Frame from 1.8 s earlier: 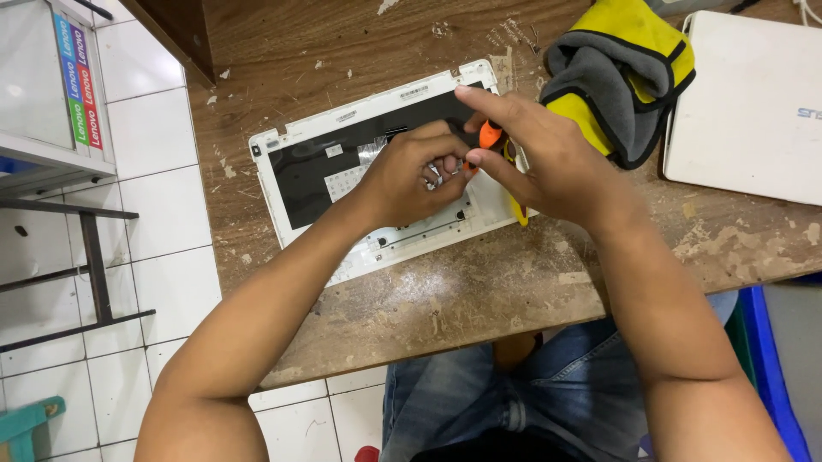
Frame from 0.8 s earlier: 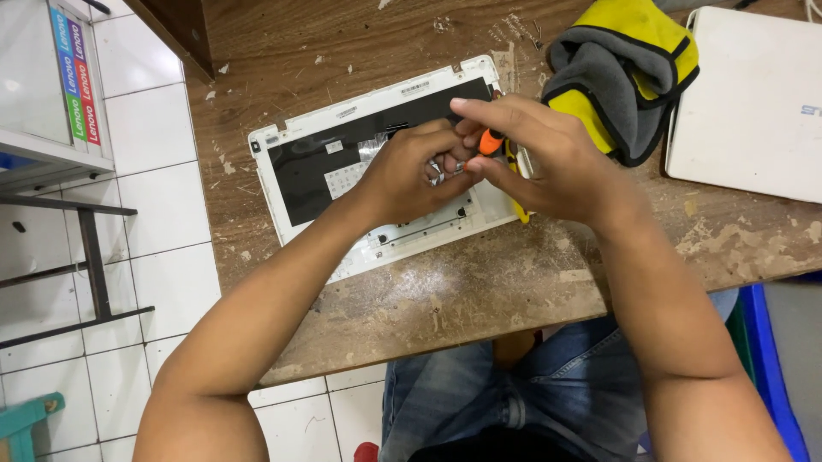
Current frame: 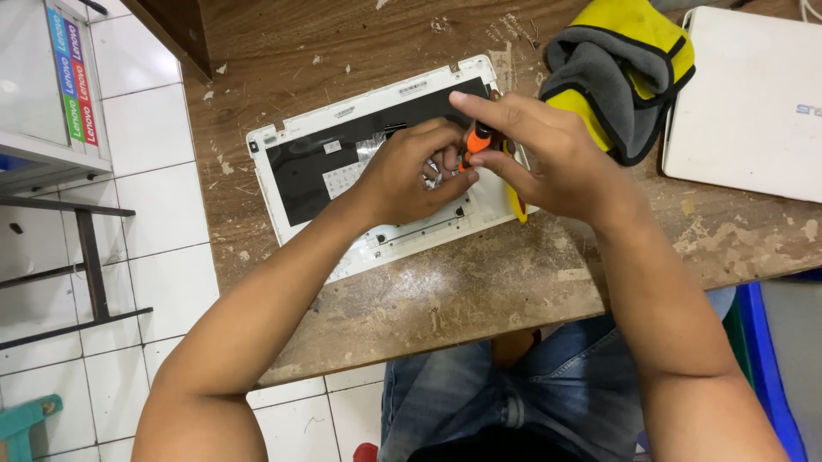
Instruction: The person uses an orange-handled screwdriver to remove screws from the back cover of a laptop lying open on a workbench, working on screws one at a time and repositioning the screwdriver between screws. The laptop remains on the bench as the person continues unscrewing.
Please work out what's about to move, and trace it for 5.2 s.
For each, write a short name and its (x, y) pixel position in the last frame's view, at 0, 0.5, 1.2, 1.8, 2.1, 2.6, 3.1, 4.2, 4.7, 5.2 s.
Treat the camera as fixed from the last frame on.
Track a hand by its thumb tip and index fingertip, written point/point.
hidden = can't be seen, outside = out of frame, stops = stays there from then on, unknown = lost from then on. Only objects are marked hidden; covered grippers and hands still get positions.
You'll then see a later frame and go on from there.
left hand: (474, 179)/(469, 161) (468, 175)/(466, 163) (474, 179)/(455, 171) (476, 177)/(456, 167) (472, 172)/(459, 170) (472, 173)/(466, 169) (477, 181)/(454, 169) (474, 179)/(471, 157) (478, 179)/(464, 163) (477, 179)/(455, 165)
right hand: (471, 157)/(458, 99) (475, 161)/(459, 105) (460, 168)/(454, 102) (469, 149)/(458, 101) (464, 164)/(454, 102) (468, 157)/(461, 94) (464, 159)/(470, 116) (473, 146)/(460, 98) stops

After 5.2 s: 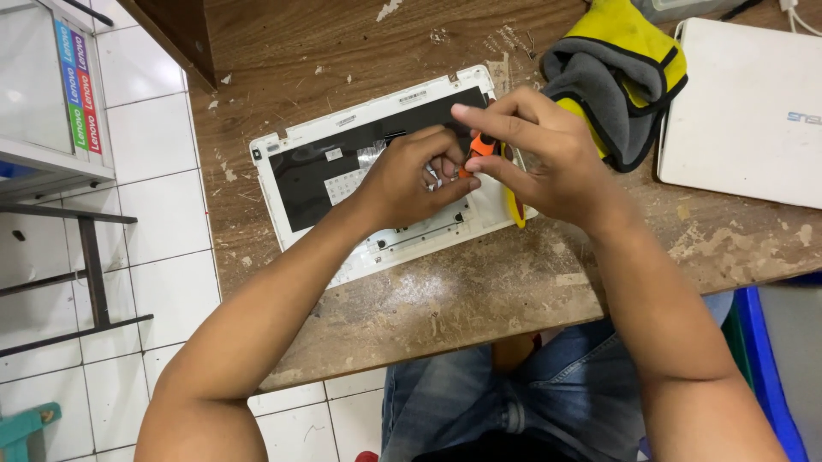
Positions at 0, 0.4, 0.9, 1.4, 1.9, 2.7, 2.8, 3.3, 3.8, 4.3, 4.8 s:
orange and black screwdriver: (479, 150) (476, 152) (475, 151) (468, 155) (460, 139) (428, 118) stops
left hand: (476, 186)/(455, 172) (476, 186)/(453, 177) (478, 187)/(455, 175) (479, 190)/(468, 163) (475, 174)/(472, 151) (461, 146)/(450, 146) stops
right hand: (467, 166)/(460, 110) (465, 164)/(456, 116) (468, 163)/(457, 113) (469, 168)/(456, 127) (472, 152)/(465, 97) (475, 191)/(456, 102) (471, 190)/(454, 104) (478, 181)/(448, 106) stops

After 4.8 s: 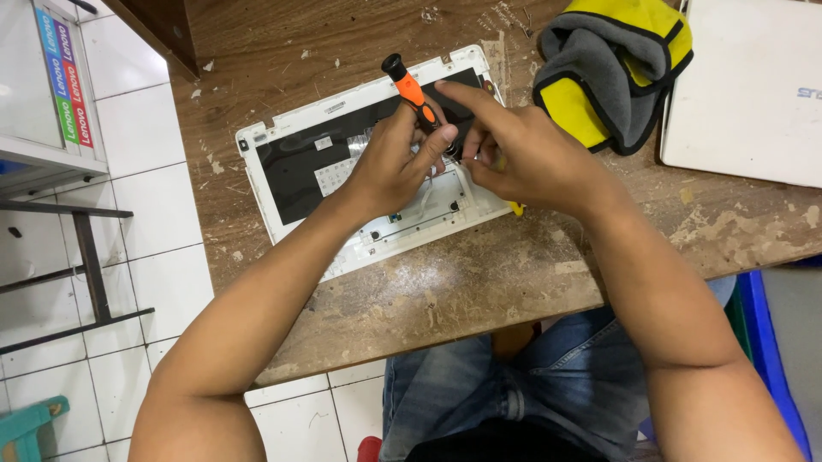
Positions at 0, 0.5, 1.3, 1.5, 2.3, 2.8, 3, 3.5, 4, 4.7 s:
orange and black screwdriver: (417, 100) (422, 101) (445, 108) (460, 121) (503, 109) (511, 95) (476, 127) (459, 131) (455, 134) (455, 149)
left hand: (453, 132)/(440, 131) (455, 135)/(447, 128) (463, 149)/(441, 146) (469, 169)/(459, 151) (456, 240)/(469, 165) (443, 229)/(451, 160) (444, 223)/(449, 158) (445, 221)/(442, 152) (451, 221)/(443, 157) (449, 215)/(430, 169)
right hand: (474, 167)/(441, 90) (485, 140)/(462, 93) (462, 128)/(461, 70) (453, 149)/(458, 67) (495, 106)/(492, 48) (508, 91)/(519, 29) (469, 133)/(464, 73) (452, 141)/(445, 84) (447, 145)/(441, 93) (437, 165)/(425, 125)

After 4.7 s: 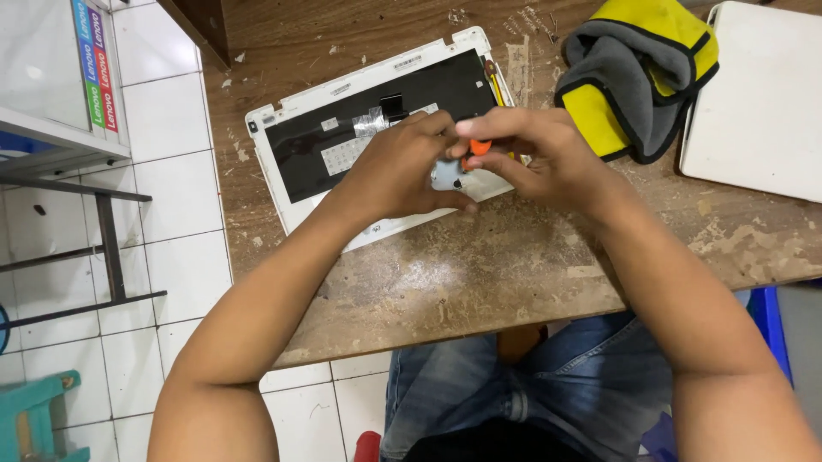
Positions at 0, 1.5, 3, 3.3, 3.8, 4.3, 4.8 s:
left hand: (466, 214)/(450, 167) (465, 194)/(454, 170) (467, 187)/(458, 168) (469, 190)/(456, 166) (470, 189)/(456, 167) (466, 200)/(458, 169) (459, 202)/(457, 166)
right hand: (459, 163)/(451, 123) (460, 165)/(449, 111) (466, 156)/(451, 99) (462, 162)/(451, 108) (471, 157)/(451, 119) (467, 154)/(446, 105) (483, 150)/(469, 87)

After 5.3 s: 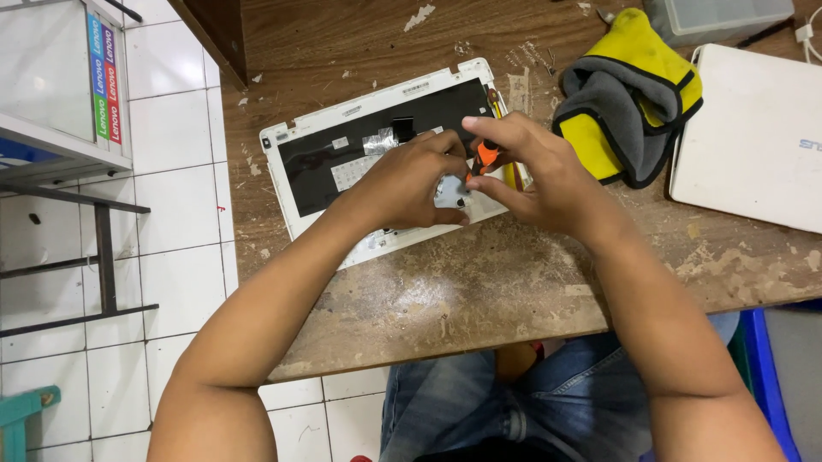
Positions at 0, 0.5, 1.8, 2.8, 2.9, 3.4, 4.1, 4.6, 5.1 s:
left hand: (459, 219)/(467, 185) (466, 216)/(464, 187) (431, 206)/(469, 166) (422, 205)/(422, 208) (421, 199)/(421, 202) (425, 198)/(424, 201) (419, 214)/(428, 213) (414, 208)/(427, 210) (419, 207)/(430, 205)
right hand: (474, 182)/(469, 119) (473, 179)/(470, 123) (483, 164)/(472, 99) (473, 165)/(469, 107) (476, 163)/(473, 107) (478, 163)/(475, 105) (477, 162)/(474, 105) (478, 162)/(475, 105) (486, 167)/(473, 109)

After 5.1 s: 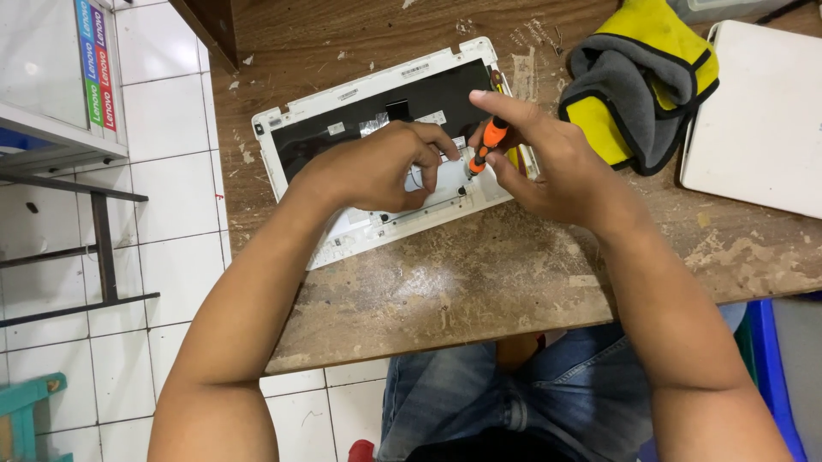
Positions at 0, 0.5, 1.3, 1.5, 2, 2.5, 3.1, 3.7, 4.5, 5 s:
left hand: (418, 196)/(430, 194) (417, 199)/(432, 196) (416, 204)/(411, 195) (418, 197)/(418, 199) (426, 196)/(443, 188) (433, 193)/(462, 159) (442, 165)/(474, 144) (452, 172)/(468, 173) (467, 187)/(451, 183) (463, 183)/(465, 174)
right hand: (488, 153)/(475, 90) (476, 154)/(473, 85) (476, 162)/(478, 98) (477, 159)/(480, 99) (476, 162)/(479, 99) (477, 160)/(480, 97) (486, 158)/(479, 92) (477, 159)/(477, 101) (478, 160)/(477, 102) (491, 155)/(488, 78)

